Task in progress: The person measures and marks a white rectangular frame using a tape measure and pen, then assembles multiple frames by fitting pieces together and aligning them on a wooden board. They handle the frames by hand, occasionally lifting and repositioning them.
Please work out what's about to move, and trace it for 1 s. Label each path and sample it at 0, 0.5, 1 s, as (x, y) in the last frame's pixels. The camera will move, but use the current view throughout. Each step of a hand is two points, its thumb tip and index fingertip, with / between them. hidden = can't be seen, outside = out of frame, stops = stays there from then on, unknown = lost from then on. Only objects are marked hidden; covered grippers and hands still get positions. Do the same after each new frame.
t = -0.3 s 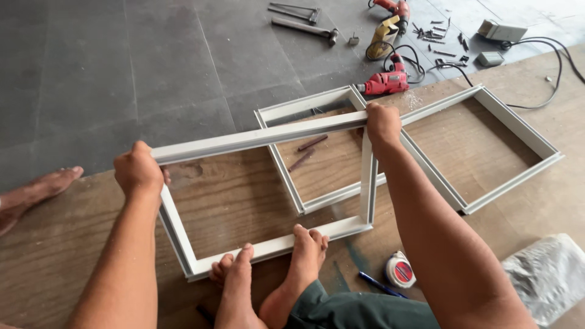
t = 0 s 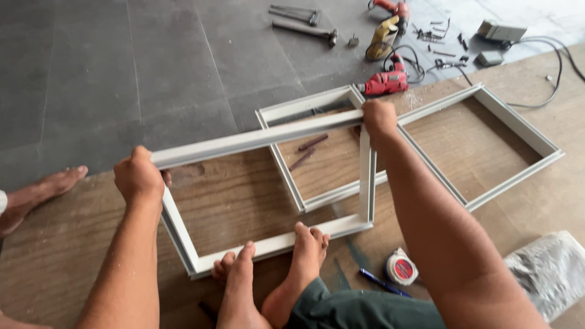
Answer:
left hand: (144, 151)/(161, 163) (147, 146)/(166, 162) (123, 174)/(145, 181)
right hand: (365, 103)/(361, 112) (366, 106)/(363, 113) (392, 103)/(384, 113)

